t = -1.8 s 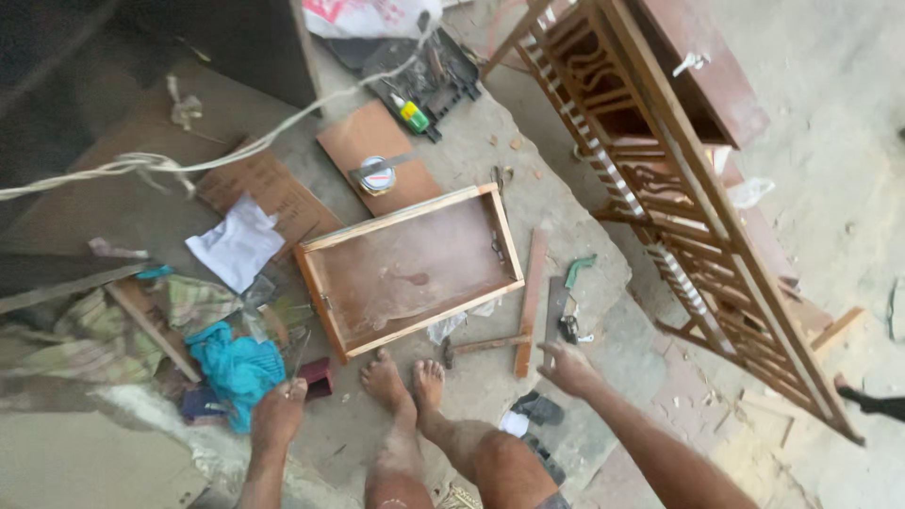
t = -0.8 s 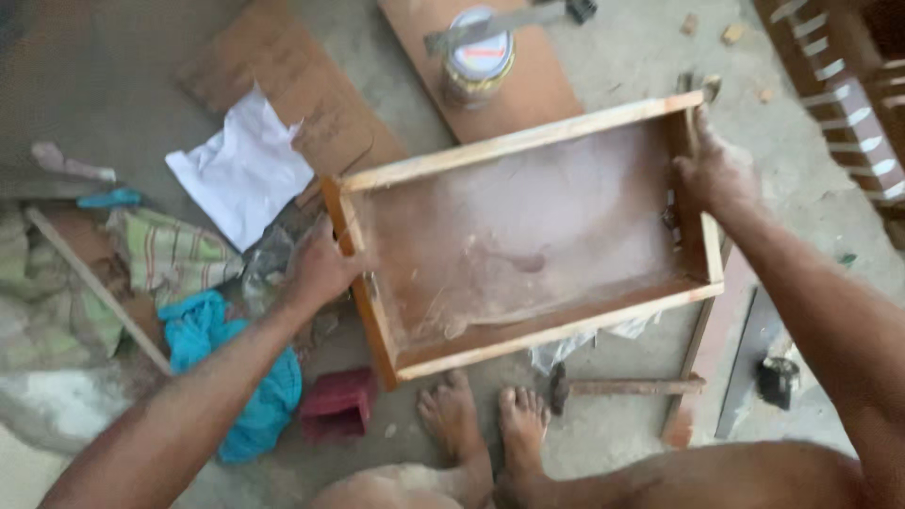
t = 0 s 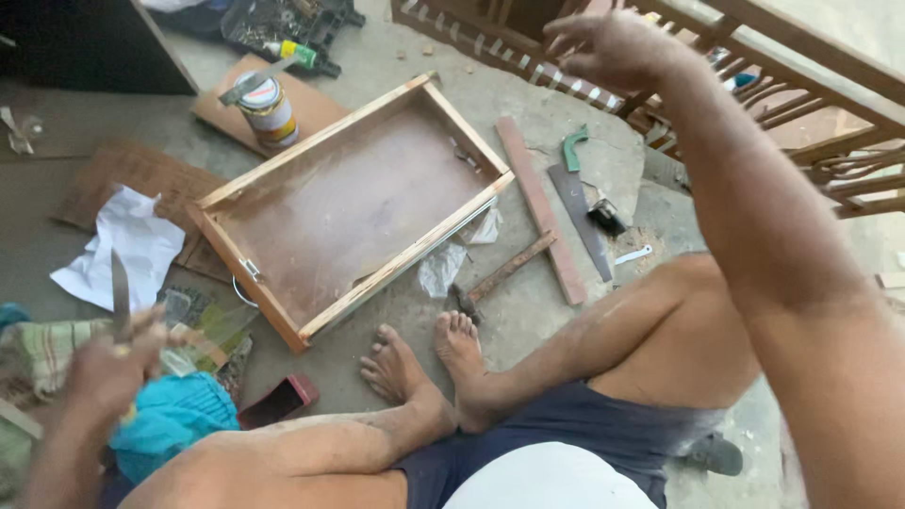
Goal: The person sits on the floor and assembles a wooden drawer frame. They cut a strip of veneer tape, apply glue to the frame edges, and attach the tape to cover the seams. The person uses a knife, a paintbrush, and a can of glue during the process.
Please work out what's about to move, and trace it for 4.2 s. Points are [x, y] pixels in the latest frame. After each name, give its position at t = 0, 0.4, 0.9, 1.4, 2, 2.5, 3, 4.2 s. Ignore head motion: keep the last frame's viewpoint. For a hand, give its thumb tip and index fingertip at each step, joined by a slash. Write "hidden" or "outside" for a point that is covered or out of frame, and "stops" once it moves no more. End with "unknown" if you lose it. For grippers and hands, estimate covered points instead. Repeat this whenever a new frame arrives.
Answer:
wooden drawer: [353, 208] [353, 208] [353, 208] [353, 208] [353, 208] [357, 189] [404, 187] [475, 196]
yellow-handled knife: [122, 328] [206, 427] [198, 453] [193, 412] [187, 359] [235, 285] hidden hidden
left hand: [163, 332]/[154, 314] [237, 388]/[229, 382] [214, 487]/[211, 485] [232, 486]/[230, 484] [222, 345]/[202, 344] [266, 301]/[243, 297] [278, 261]/[255, 245] [342, 252]/[336, 255]
right hand: [552, 76]/[537, 39] [540, 176]/[533, 167] [472, 242]/[471, 216] [467, 314]/[458, 289] [474, 224]/[471, 204] [443, 214]/[440, 215] [475, 250]/[473, 249] unknown

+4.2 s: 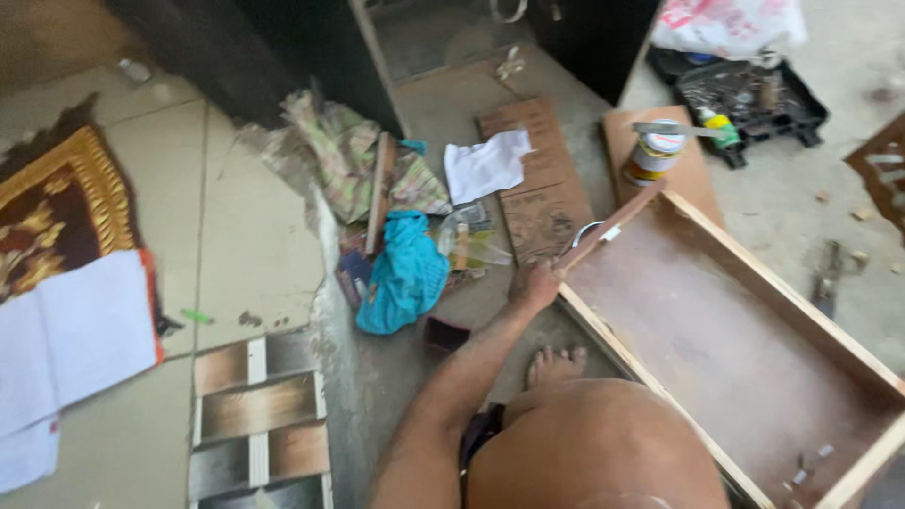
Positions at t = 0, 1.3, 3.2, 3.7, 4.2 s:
wooden drawer: [735, 346] [656, 265] hidden hidden [728, 258]
yellow-handled knife: hidden [470, 225] [415, 225] [216, 247] [241, 264]
small black hand plane: [868, 497] [868, 497] [430, 205] [196, 219] [177, 195]
left hand: [562, 274]/[554, 271] [492, 234]/[493, 232] [429, 207]/[431, 191] [234, 213]/[224, 216] [253, 222]/[250, 224]

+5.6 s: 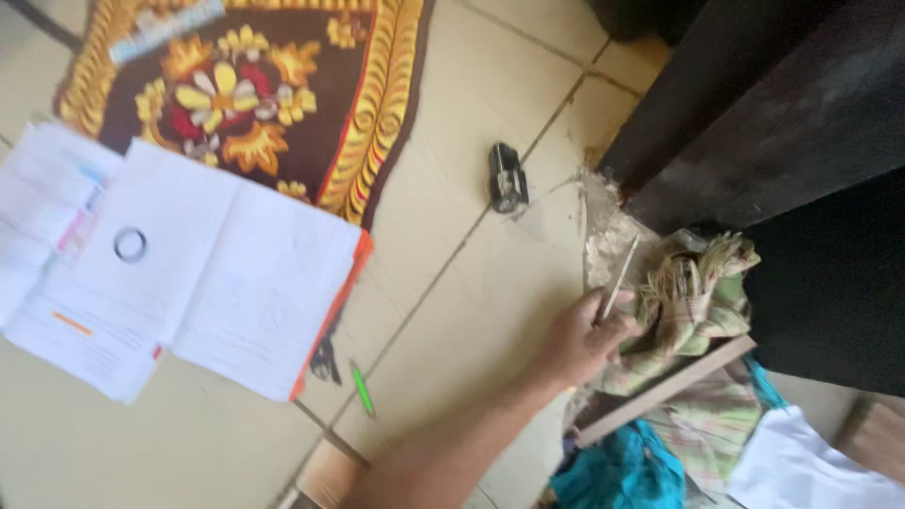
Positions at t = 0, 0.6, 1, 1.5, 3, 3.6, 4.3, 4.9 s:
yellow-handled knife: [608, 304] [805, 455] outside outside outside outside outside outside
left hand: [629, 315]/[628, 297] [656, 283]/[650, 265] [846, 311]/[830, 276] outside outside outside outside outside

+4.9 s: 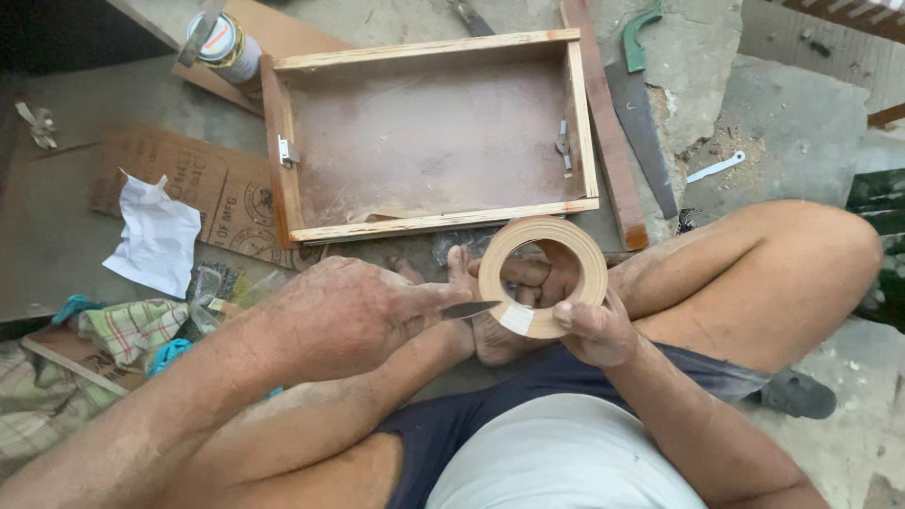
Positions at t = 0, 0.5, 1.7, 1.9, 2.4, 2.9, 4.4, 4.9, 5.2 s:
yellow-handled knife: [452, 312] [446, 338] [434, 270] [447, 283] [445, 278] [430, 272] [448, 286] [438, 292] [430, 297]
roll of veneer tape: [543, 277] [542, 291] [515, 314] [503, 344] [486, 345] [493, 333] [473, 350] [411, 358] [415, 378]
strip of white masking tape: [516, 318] [516, 326] [473, 322] [460, 340] [444, 337] [452, 328] [452, 342] [443, 342] [454, 362]
left hand: [425, 328]/[475, 290] [424, 342]/[479, 318] [460, 315]/[452, 270] [459, 327]/[455, 290] [454, 317]/[444, 298] [455, 305]/[446, 297] [450, 324]/[452, 297] [447, 339]/[468, 297] [458, 358]/[483, 325]
right hand: [562, 314]/[517, 236] [552, 333]/[528, 263] [498, 383]/[494, 284] [516, 378]/[484, 331] [466, 358]/[463, 328] [467, 329]/[457, 309] [471, 316]/[471, 316] [439, 285]/[411, 277] [429, 300]/[398, 310]

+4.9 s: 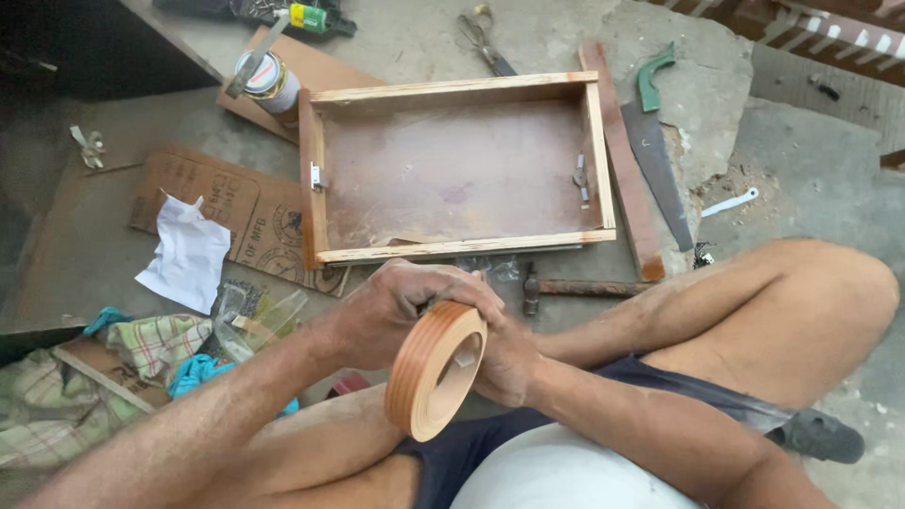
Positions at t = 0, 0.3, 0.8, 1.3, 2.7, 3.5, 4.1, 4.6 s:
wooden drawer: [455, 170] [455, 170] [455, 170] [455, 170] [452, 159] [434, 176] [468, 137] [468, 137]
yellow-handled knife: [465, 308] [459, 310] [471, 240] [431, 252] [386, 304] [380, 300] [391, 292] [400, 294]
roll of veneer tape: [437, 369] [442, 386] [476, 324] [443, 317] [461, 342] [448, 330] [451, 318] [466, 324]
strip of white masking tape: [464, 359] [472, 382] [390, 479] [490, 355] [399, 267] stops
left hand: [473, 349]/[494, 312] [483, 368]/[507, 339] [504, 304]/[523, 274] [475, 299]/[484, 269] [430, 334]/[458, 312] [420, 323]/[447, 302] [424, 316]/[452, 288] [442, 330]/[460, 302]
right hand: [464, 303]/[437, 295] [452, 318]/[421, 327] [395, 445]/[389, 431] [522, 335]/[506, 312] [597, 284]/[609, 233] [562, 165]/[591, 119] [558, 271]/[567, 232] [470, 353]/[464, 319]

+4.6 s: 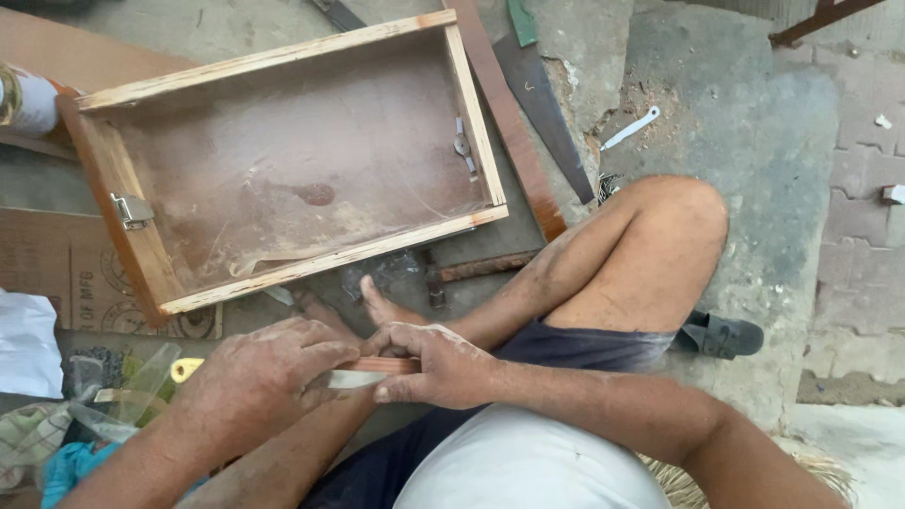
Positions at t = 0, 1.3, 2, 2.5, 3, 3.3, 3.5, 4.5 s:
wooden drawer: [286, 163] [286, 163] [286, 163] [286, 163] [264, 204] [296, 190] [331, 226] [368, 185]
yellow-handled knife: [276, 375] [184, 308] outside [72, 314] [279, 259] [320, 269] [328, 308] [306, 296]
roll of veneer tape: [371, 372] [431, 314] [331, 322] [157, 456] [222, 431] [247, 401] [271, 427] [258, 431]
left hand: [341, 398]/[354, 353] [237, 318]/[231, 294] [84, 239]/[80, 238] [136, 275]/[139, 275] [319, 242]/[327, 239] [347, 250]/[345, 252] [342, 277]/[341, 280] [278, 265]/[294, 267]
right hand: [383, 404]/[369, 359] [430, 343]/[427, 319] [326, 362]/[321, 337] [362, 377]/[340, 345] [469, 186]/[487, 172] [468, 162]/[490, 104] [396, 134]/[379, 72] [468, 100]/[477, 83]

